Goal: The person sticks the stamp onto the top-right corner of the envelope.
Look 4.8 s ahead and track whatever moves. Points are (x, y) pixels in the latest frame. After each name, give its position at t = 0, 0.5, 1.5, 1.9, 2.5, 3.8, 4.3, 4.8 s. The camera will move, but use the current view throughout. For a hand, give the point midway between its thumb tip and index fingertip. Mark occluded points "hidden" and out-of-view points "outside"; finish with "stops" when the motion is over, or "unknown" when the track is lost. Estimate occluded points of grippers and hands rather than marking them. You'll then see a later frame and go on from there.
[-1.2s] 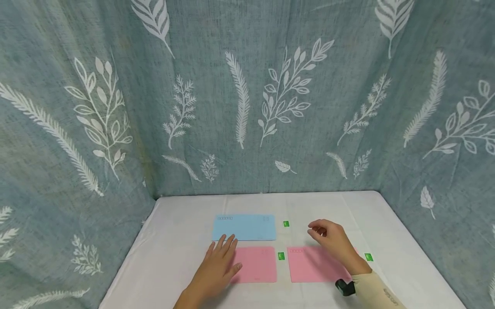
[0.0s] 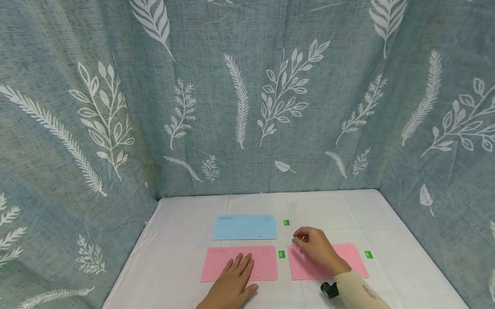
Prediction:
right hand: (282, 236) (276, 241) (272, 249) (272, 250) (272, 249) (271, 247) (267, 243) (263, 242)

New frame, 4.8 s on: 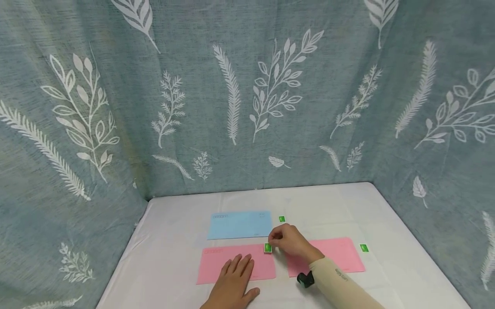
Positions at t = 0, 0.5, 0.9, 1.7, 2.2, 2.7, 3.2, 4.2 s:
green postage stamp: (268, 248) (265, 247) (262, 247) (257, 249) stops
right hand: (259, 239) (256, 239) (253, 239) (248, 241) stops

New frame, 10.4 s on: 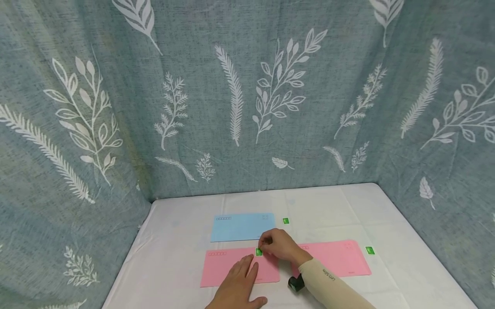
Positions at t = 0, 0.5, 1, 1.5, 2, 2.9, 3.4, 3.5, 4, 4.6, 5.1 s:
left hand: (254, 275) (254, 274) (255, 273) (254, 274) (254, 275) (255, 279) (255, 279) (257, 279) (259, 278) (259, 279) (256, 256)
right hand: (251, 245) (251, 245) (254, 243) (260, 235) (266, 230) (276, 221) (277, 218) (277, 218) (278, 217) (279, 211) (279, 211)

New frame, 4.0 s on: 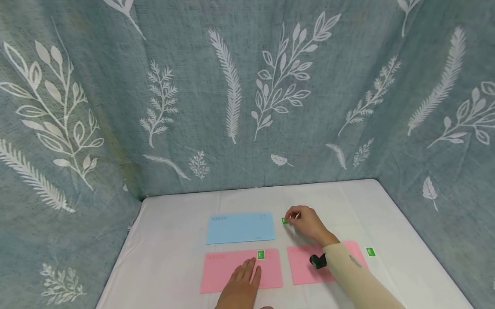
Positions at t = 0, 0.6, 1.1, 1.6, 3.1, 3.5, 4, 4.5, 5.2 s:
green postage stamp: (285, 221) (285, 221) (285, 221) (285, 221) (285, 222) (285, 221) (284, 220) (283, 219) (267, 217)
left hand: (257, 282) (257, 284) (253, 261) (249, 245) (253, 241) stops
right hand: (277, 218) (277, 211) (277, 211) (276, 213) (275, 219) (274, 216) (274, 215) (272, 213) (258, 210)

